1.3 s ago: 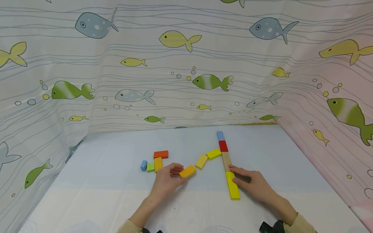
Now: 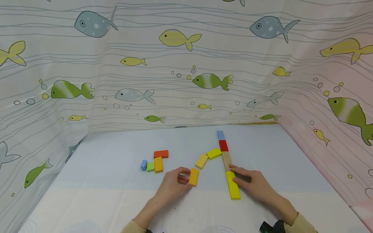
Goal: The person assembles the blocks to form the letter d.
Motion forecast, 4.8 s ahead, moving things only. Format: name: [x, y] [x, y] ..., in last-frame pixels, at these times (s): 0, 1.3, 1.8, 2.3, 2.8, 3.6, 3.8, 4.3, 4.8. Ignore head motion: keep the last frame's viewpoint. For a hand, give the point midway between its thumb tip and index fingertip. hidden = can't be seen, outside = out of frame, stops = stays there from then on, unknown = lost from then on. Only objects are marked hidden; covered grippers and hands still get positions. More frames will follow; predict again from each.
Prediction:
left hand: [188, 180] [190, 179] [190, 179] [190, 178] [182, 171] [167, 161] [163, 160] [157, 160] [153, 160]

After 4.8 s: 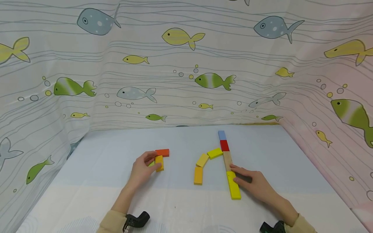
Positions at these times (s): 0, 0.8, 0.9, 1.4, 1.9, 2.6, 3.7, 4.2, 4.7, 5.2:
orange rectangular block: [159, 163] [160, 163] [160, 163] [162, 164] [171, 167] [173, 169] [189, 190] [192, 193] [196, 196] [198, 195]
left hand: [154, 159] [153, 162] [154, 162] [157, 164] [166, 167] [169, 169] [186, 190] [188, 192] [192, 196] [195, 194]

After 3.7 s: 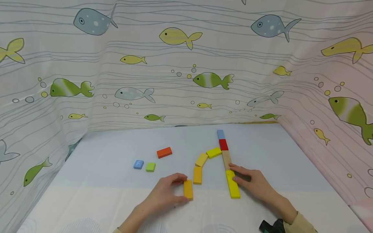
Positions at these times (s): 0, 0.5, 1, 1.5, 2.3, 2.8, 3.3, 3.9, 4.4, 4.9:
orange rectangular block: [188, 190] [191, 193] [195, 196] stops
left hand: [185, 190] [188, 192] [192, 196] [195, 194] [193, 192] [194, 182] [195, 174] [192, 173] stops

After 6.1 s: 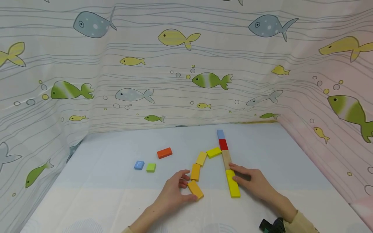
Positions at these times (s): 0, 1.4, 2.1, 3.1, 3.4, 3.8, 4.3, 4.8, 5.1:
red-orange rectangular block: [164, 153] [164, 153] [166, 153] [180, 161] [187, 168] [192, 174] [199, 181] [207, 193] [211, 198]
left hand: [191, 185] [159, 154] [159, 152] [174, 161] [181, 167] [187, 175] [193, 180] [203, 192] [207, 197]

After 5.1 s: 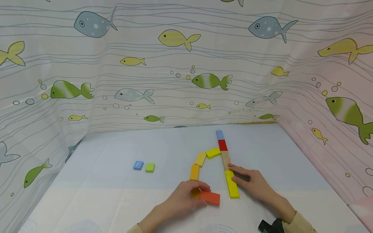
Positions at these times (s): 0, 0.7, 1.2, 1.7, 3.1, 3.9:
left hand: [206, 198] [208, 201] [207, 200] [194, 189] [136, 166] [136, 165]

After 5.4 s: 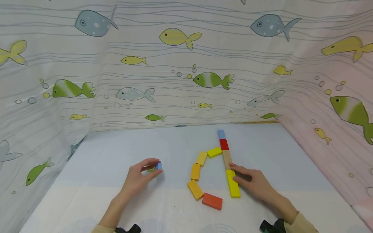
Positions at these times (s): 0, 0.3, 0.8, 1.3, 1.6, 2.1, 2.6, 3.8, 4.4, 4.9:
small blue square block: [159, 167] [168, 169] [189, 177] [201, 185] [208, 190] [221, 199] [226, 204] [227, 205] stops
left hand: [157, 167] [165, 170] [187, 177] [201, 186] [208, 190] [220, 198] [224, 204] [224, 205] [219, 197] [183, 173]

